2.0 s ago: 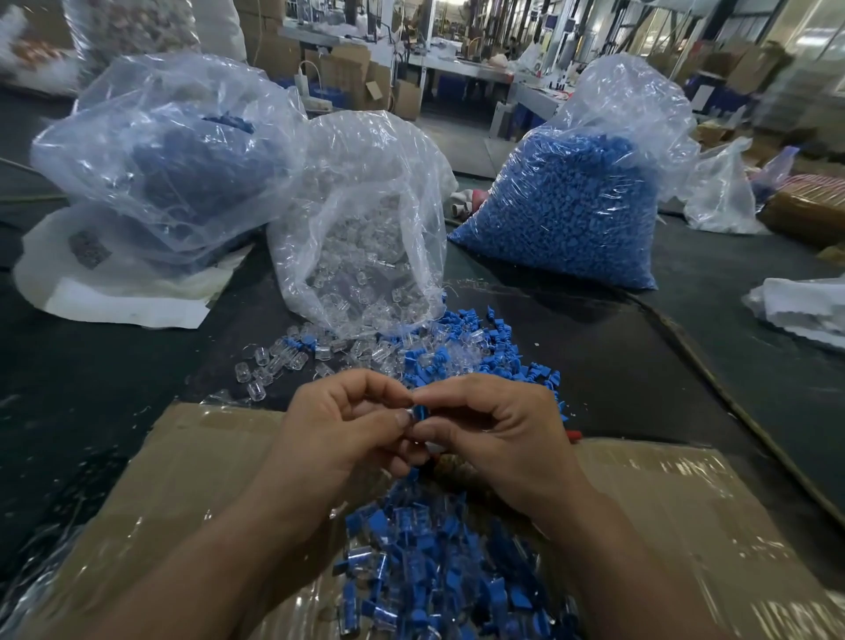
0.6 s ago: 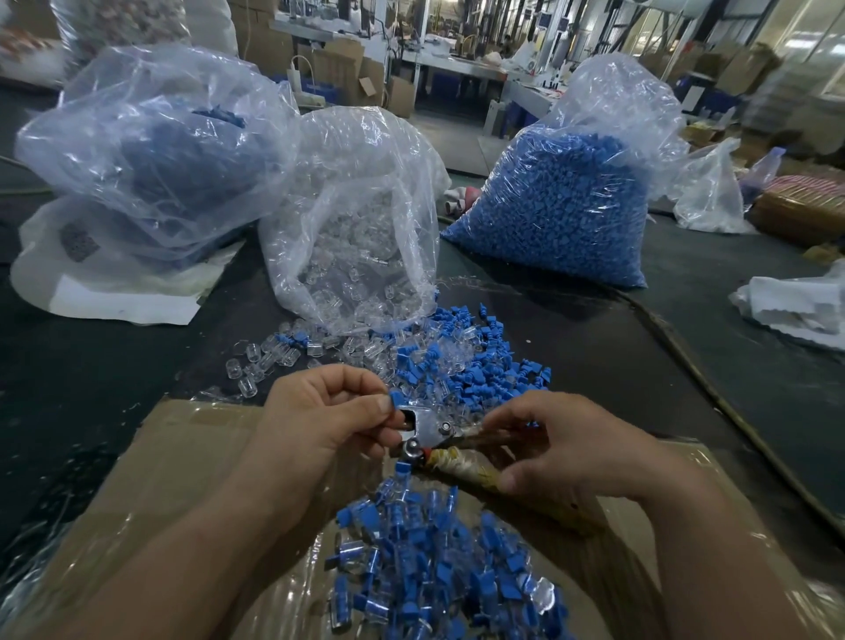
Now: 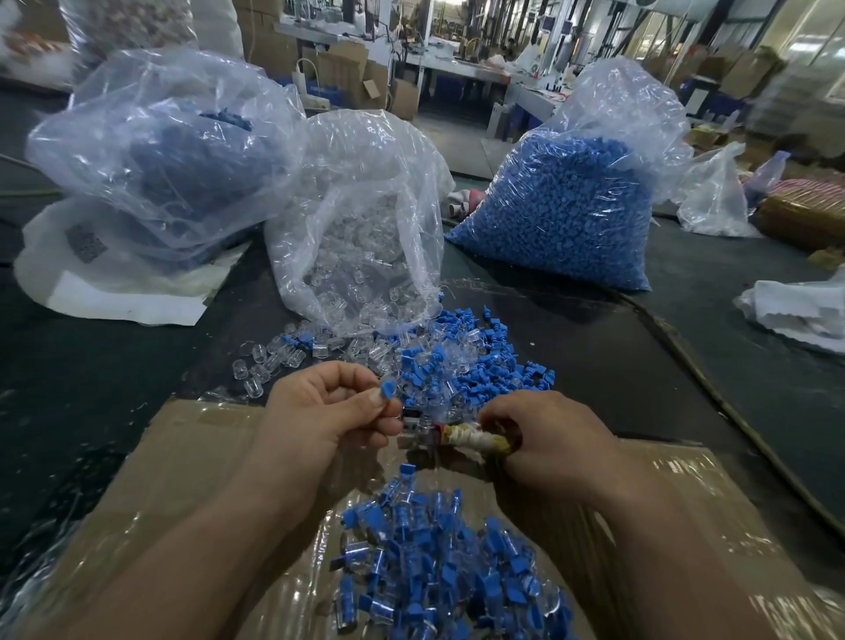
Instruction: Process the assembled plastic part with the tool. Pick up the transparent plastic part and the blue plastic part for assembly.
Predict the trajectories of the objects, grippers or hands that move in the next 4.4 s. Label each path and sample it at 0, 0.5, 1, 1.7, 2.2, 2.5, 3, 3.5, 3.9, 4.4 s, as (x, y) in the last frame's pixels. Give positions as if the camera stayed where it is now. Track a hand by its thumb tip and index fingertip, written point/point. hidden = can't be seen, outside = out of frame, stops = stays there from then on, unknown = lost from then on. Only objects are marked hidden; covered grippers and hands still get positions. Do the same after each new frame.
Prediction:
pliers with yellow taped handle: (475, 437) (480, 390) (460, 407) (459, 412) (456, 412) (478, 420) (474, 442) (473, 446) (478, 448) (482, 457)
assembled blue and clear plastic part: (387, 392) (386, 382) (384, 380) (387, 382) (384, 379) (381, 377) (438, 479) (447, 475) stops
left hand: (383, 407)/(389, 393) (383, 391)/(384, 382) (383, 391)/(383, 379) (385, 390)/(389, 387) (379, 390)/(384, 386) (377, 387)/(385, 373) (444, 489)/(452, 475) (366, 390)/(378, 380) (372, 386)/(377, 339) (359, 396)/(364, 374)
right hand: (484, 441)/(464, 427) (485, 418)/(478, 388) (451, 429)/(452, 399) (444, 437)/(450, 419) (441, 431)/(433, 406) (472, 443)/(464, 401) (455, 485)/(458, 425) (451, 478)/(455, 412) (456, 453)/(458, 414) (503, 383)/(501, 394)

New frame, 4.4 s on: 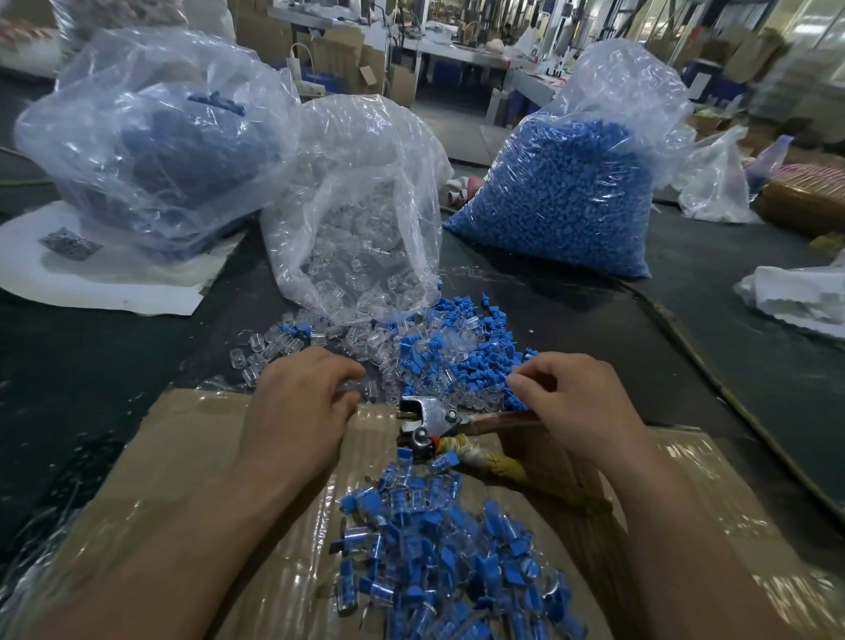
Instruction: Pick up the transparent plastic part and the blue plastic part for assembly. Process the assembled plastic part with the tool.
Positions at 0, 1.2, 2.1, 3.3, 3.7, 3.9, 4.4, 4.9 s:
transparent plastic part: (349, 387) (387, 382) (407, 386) (407, 394) (404, 402) (406, 406) (409, 407) (402, 402)
small blue plastic part: hidden hidden (426, 380) (419, 395) (410, 400) (411, 405) (415, 407) (406, 395)
left hand: (357, 385)/(362, 362) (387, 388)/(403, 360) (406, 406)/(426, 376) (415, 410)/(423, 385) (407, 410)/(412, 401) (411, 416)/(413, 406) (414, 418)/(415, 407) (402, 413)/(404, 402)
right hand: (502, 371)/(500, 381) (472, 377)/(469, 369) (425, 388)/(431, 383) (404, 419)/(415, 391) (401, 423)/(395, 389) (402, 420)/(393, 390) (409, 416)/(402, 386) (471, 378)/(477, 369)

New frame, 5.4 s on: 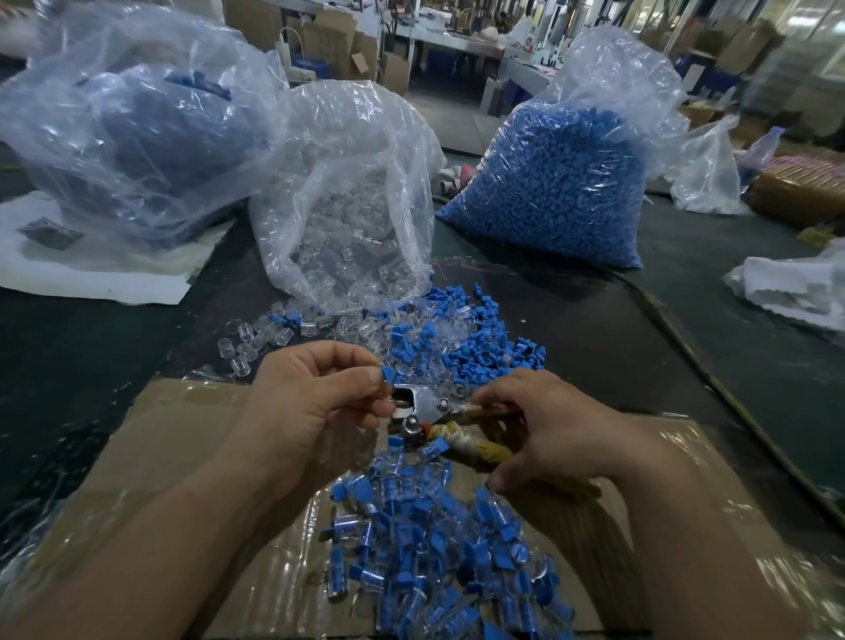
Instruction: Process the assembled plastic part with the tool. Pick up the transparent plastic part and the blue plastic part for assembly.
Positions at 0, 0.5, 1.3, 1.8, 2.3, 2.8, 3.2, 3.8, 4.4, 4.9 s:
pliers with yellow taped handle: (478, 433) (473, 411) (444, 381) (444, 384) (443, 384) (441, 384) (441, 387) (471, 377) (471, 418) (469, 425)
transparent plastic part: (384, 381) (372, 374) (370, 356) (370, 357) (370, 357) (366, 356) (366, 356) (366, 365) (425, 443) hidden
small blue plastic part: (388, 373) (376, 366) (366, 351) (366, 351) (366, 351) (362, 350) (362, 351) (370, 357) (425, 437) hidden
left hand: (384, 388)/(386, 378) (369, 383)/(372, 369) (365, 364)/(367, 353) (369, 363)/(369, 351) (368, 366)/(369, 352) (366, 362)/(366, 348) (366, 362)/(365, 353) (365, 367)/(367, 359) (417, 453)/(431, 441) (367, 373)/(371, 333)
right hand: (475, 480)/(457, 397) (480, 419)/(472, 410) (420, 401)/(443, 375) (416, 403)/(436, 379) (414, 409)/(432, 382) (416, 407)/(430, 385) (410, 403)/(417, 384) (457, 405)/(453, 365) (455, 455)/(463, 408) (454, 473)/(452, 392)

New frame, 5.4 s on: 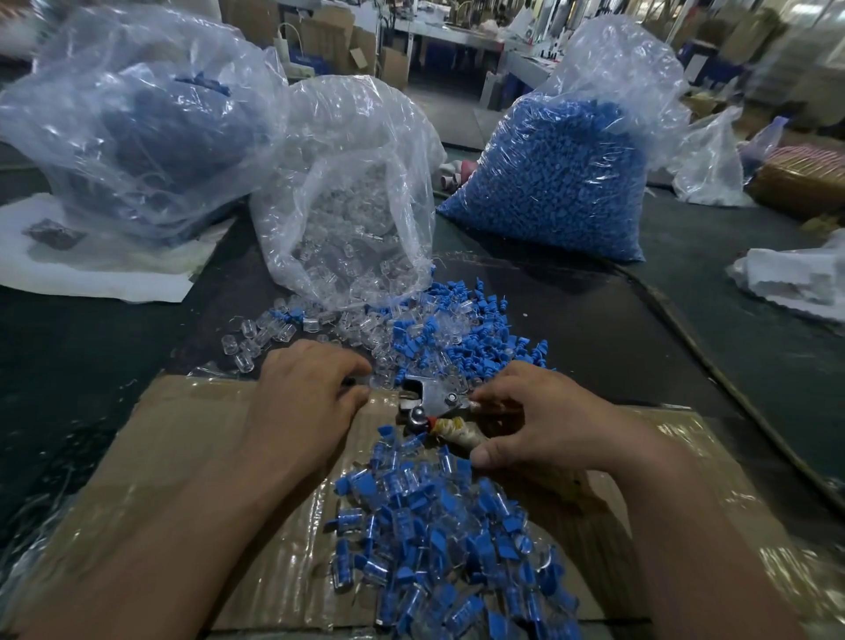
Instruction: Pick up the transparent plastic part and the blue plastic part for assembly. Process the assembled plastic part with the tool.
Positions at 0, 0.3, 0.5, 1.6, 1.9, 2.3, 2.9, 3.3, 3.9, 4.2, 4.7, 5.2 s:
pliers with yellow taped handle: (475, 424) (481, 429) (481, 429) (481, 429) (481, 429) (481, 429) (481, 429) (481, 429) (481, 429) (478, 424) (472, 390) (451, 370)
transparent plastic part: hidden (362, 368) (373, 375) (392, 370) (399, 375) (398, 379) (401, 380) (400, 391) (392, 378) (389, 374) (371, 366) (368, 354)
small blue plastic part: hidden hidden hidden (403, 376) (407, 372) (403, 379) (411, 378) (405, 391) (396, 370) (393, 365) (375, 358) (371, 346)
left hand: (374, 375)/(376, 355) (376, 372)/(371, 358) (388, 382)/(381, 378) (399, 381)/(396, 363) (411, 389)/(412, 371) (403, 387)/(408, 375) (392, 390)/(410, 377) (405, 401)/(408, 388) (391, 381)/(393, 369) (387, 379)/(388, 368) (370, 372)/(373, 360) (367, 359)/(375, 350)
right hand: (458, 452)/(456, 385) (488, 359)/(494, 372) (498, 344)/(491, 336) (407, 372)/(402, 370) (402, 372)/(403, 369) (387, 396)/(389, 365) (406, 387)/(405, 340) (403, 398)/(399, 364) (484, 421)/(485, 379) (472, 477)/(462, 390) (498, 403)/(483, 405) (427, 390)/(450, 365)

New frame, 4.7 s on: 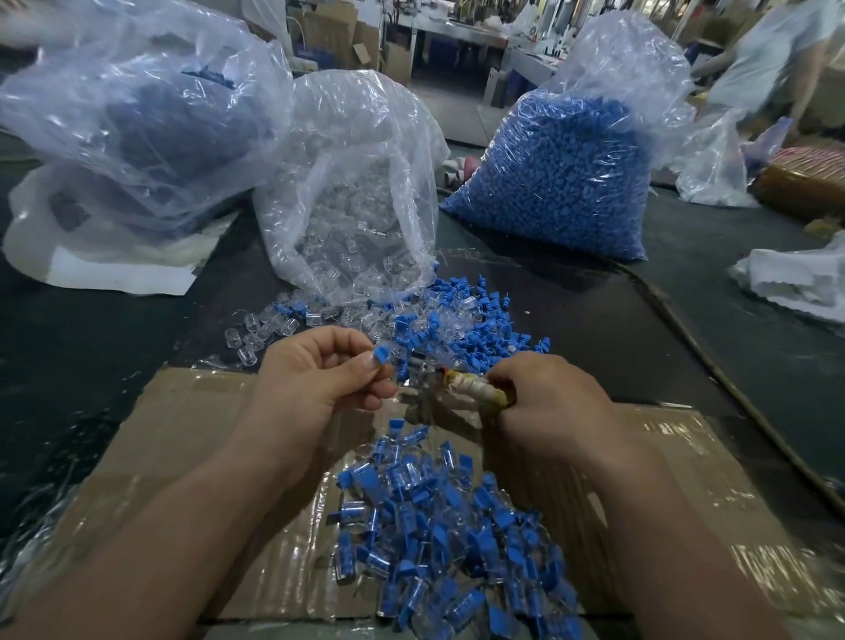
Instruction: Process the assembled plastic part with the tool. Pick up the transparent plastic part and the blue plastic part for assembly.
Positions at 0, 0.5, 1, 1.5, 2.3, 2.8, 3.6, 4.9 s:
pliers with yellow taped handle: (475, 388) (455, 367) (443, 376) (441, 375) (466, 408) (464, 411) (475, 423) (481, 425)
transparent plastic part: (376, 363) (374, 351) (376, 345) (375, 346) (438, 428) hidden hidden hidden
small blue plastic part: (380, 355) (376, 343) (372, 340) (370, 340) hidden hidden hidden hidden
left hand: (375, 369)/(378, 357) (373, 356)/(380, 347) (376, 354)/(378, 344) (374, 350)/(377, 347) (434, 450)/(446, 427) (385, 365)/(392, 371) (346, 361)/(345, 349) (372, 353)/(365, 369)
right hand: (501, 402)/(486, 403) (431, 387)/(454, 363) (423, 395)/(452, 390) (424, 390)/(448, 389) (441, 441)/(450, 402) (445, 443)/(445, 378) (466, 444)/(460, 386) (495, 348)/(488, 344)

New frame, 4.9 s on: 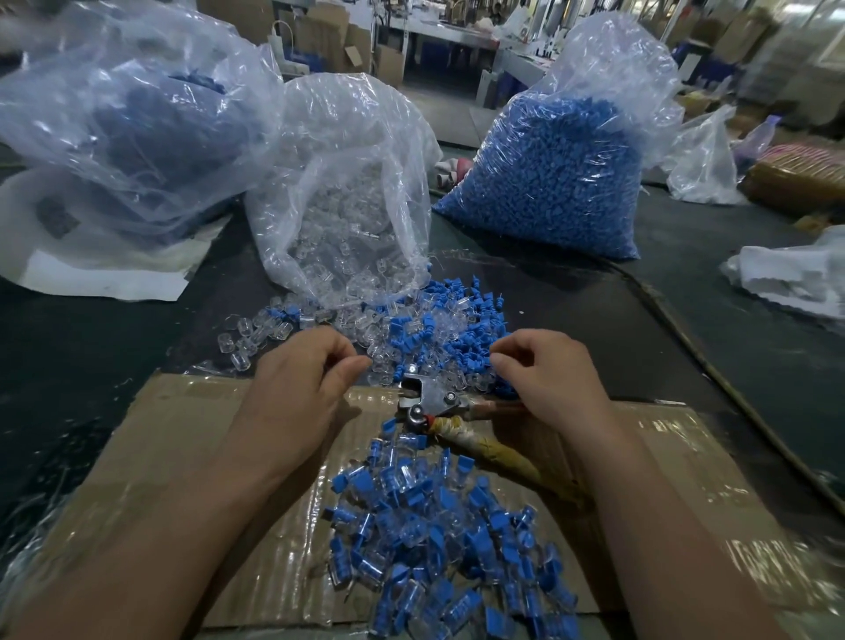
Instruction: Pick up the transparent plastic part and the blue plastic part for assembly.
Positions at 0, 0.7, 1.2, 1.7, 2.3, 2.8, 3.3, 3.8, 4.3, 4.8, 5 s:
transparent plastic part: hidden (381, 369) (380, 362) (388, 370) (391, 376) (396, 376) (391, 378) (398, 377) (398, 378) (399, 386) (396, 391)
small blue plastic part: hidden hidden (479, 357) (433, 355) (402, 376) (402, 372) (398, 376) (407, 376) (407, 377) (406, 385) (403, 390)
left hand: (365, 355)/(358, 372) (383, 380)/(385, 363) (370, 369)/(373, 365) (386, 375)/(382, 369) (394, 382)/(396, 370) (398, 384)/(406, 373) (395, 386)/(393, 373) (392, 392)/(397, 373) (395, 389)/(402, 381) (402, 397)/(407, 381) (399, 400)/(404, 388)
right hand: (489, 348)/(482, 344) (469, 363)/(460, 357) (480, 350)/(470, 348) (431, 358)/(434, 357) (404, 378)/(405, 375) (394, 383)/(398, 373) (390, 395)/(386, 343) (405, 382)/(398, 351) (408, 381)/(400, 356) (405, 387)/(397, 362) (404, 390)/(397, 366)

